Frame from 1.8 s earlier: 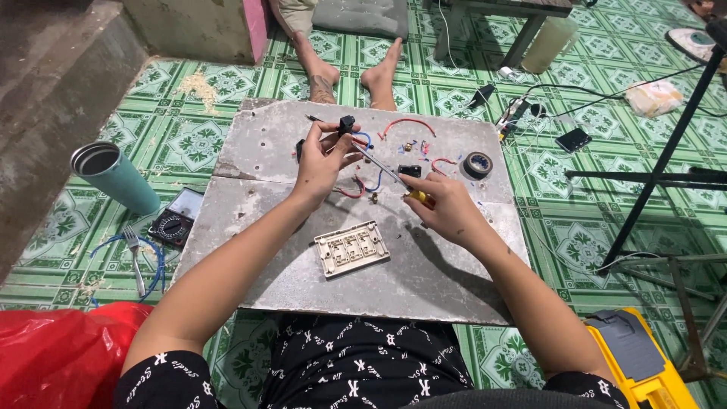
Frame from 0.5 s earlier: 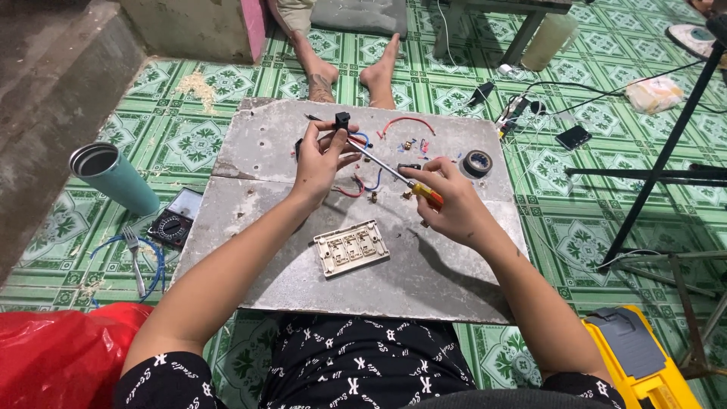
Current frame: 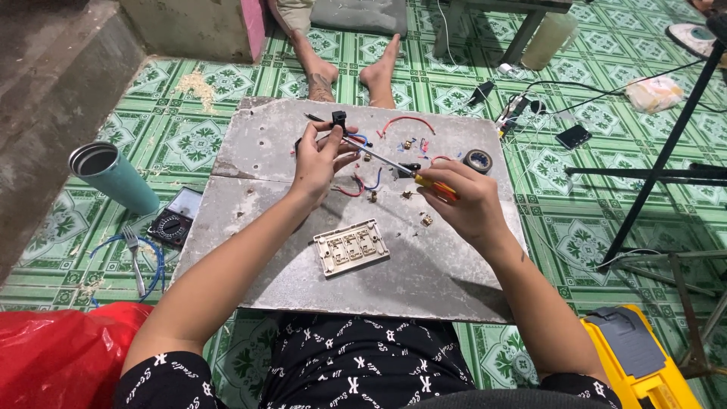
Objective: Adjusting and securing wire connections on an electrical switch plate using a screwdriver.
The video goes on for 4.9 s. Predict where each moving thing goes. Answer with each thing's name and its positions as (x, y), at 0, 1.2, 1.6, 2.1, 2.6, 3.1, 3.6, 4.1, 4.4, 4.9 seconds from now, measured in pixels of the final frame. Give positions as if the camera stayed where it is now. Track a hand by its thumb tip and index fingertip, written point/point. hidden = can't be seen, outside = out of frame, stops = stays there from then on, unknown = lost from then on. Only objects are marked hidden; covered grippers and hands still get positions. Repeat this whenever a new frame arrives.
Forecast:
black switch module with wires: (338, 120) (348, 128) (359, 141) (363, 145) (362, 149) stops
left hand: (336, 126)/(336, 125) (345, 133)/(343, 134) (355, 143)/(353, 144) (357, 145)/(356, 148) (356, 148)/(354, 152) (358, 149)/(355, 153) stops
right hand: (419, 189)/(416, 175) (422, 183)/(444, 161) (422, 189)/(451, 170) (425, 199)/(449, 181) (432, 206)/(451, 167) (439, 191)/(463, 158) (444, 185)/(454, 157) (433, 196)/(446, 179) (445, 191)/(462, 152) (443, 185)/(453, 160)

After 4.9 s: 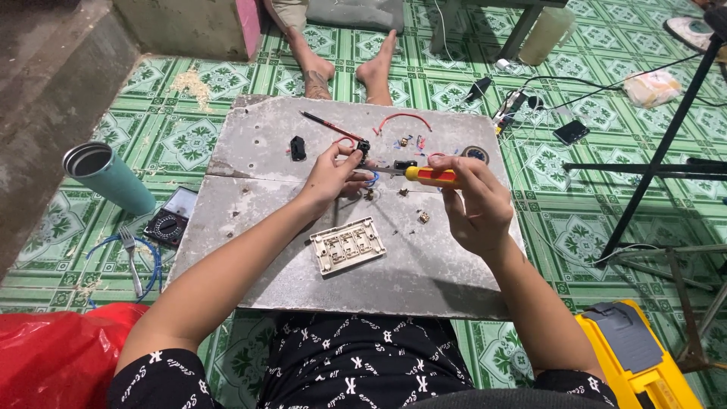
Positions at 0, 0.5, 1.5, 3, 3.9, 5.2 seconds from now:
left hand: (358, 150)/(355, 153) (356, 150)/(355, 154) (366, 152)/(365, 155) (364, 149)/(361, 155) (363, 150)/(361, 152) (347, 152)/(356, 137)
right hand: (439, 184)/(447, 158) (443, 183)/(454, 155) (441, 186)/(458, 167) (447, 188)/(470, 175) (430, 197)/(447, 192) (432, 194)/(452, 187)

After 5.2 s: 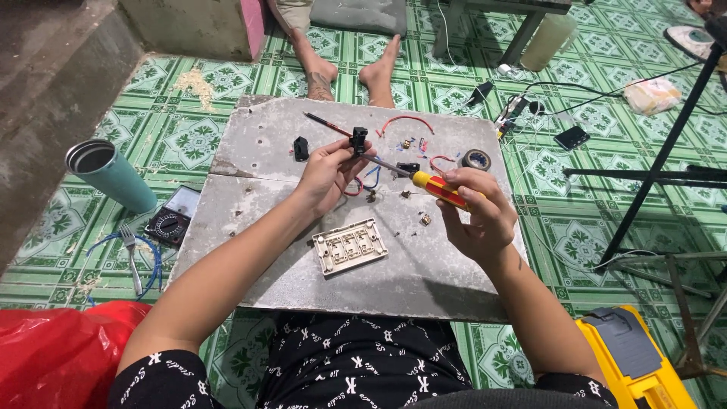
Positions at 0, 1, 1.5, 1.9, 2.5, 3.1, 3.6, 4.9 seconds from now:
right hand: (436, 196)/(457, 189) (427, 222)/(452, 204) (441, 205)/(457, 190) (436, 207)/(454, 199) (445, 196)/(461, 188) (435, 204)/(451, 203) (443, 200)/(461, 202) (438, 188)/(466, 183)

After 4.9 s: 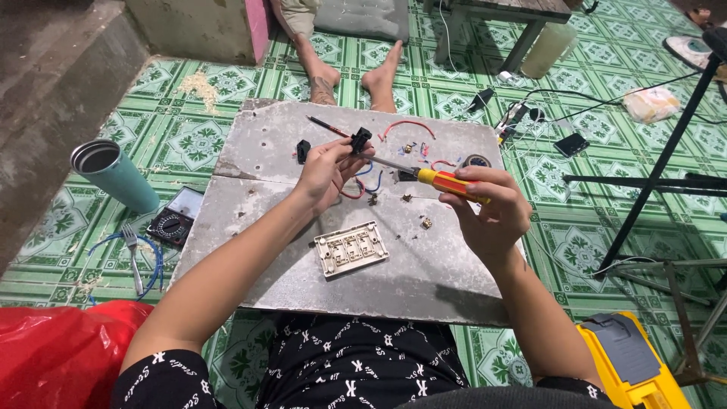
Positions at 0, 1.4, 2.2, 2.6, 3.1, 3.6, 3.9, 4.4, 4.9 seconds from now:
yellow and red screwdriver: (413, 172) (388, 169) (392, 177) (390, 178) (393, 180) (395, 181) stops
black switch module with wires: (360, 140) (316, 106) (319, 126) (321, 131) (323, 139) (326, 139) (327, 136) (331, 140) (332, 140)
left hand: (349, 145)/(358, 138) (318, 118)/(318, 99) (326, 140)/(327, 120) (327, 145)/(325, 124) (331, 150)/(328, 132) (334, 150)/(333, 131) (334, 150)/(334, 129) (339, 153)/(339, 133) (340, 153)/(341, 133)
right hand: (439, 191)/(467, 187) (405, 197)/(397, 168) (406, 199)/(396, 174) (407, 202)/(396, 176) (412, 201)/(400, 181) (414, 200)/(403, 179) (416, 194)/(404, 176) (415, 196)/(408, 175) (416, 194)/(410, 176)

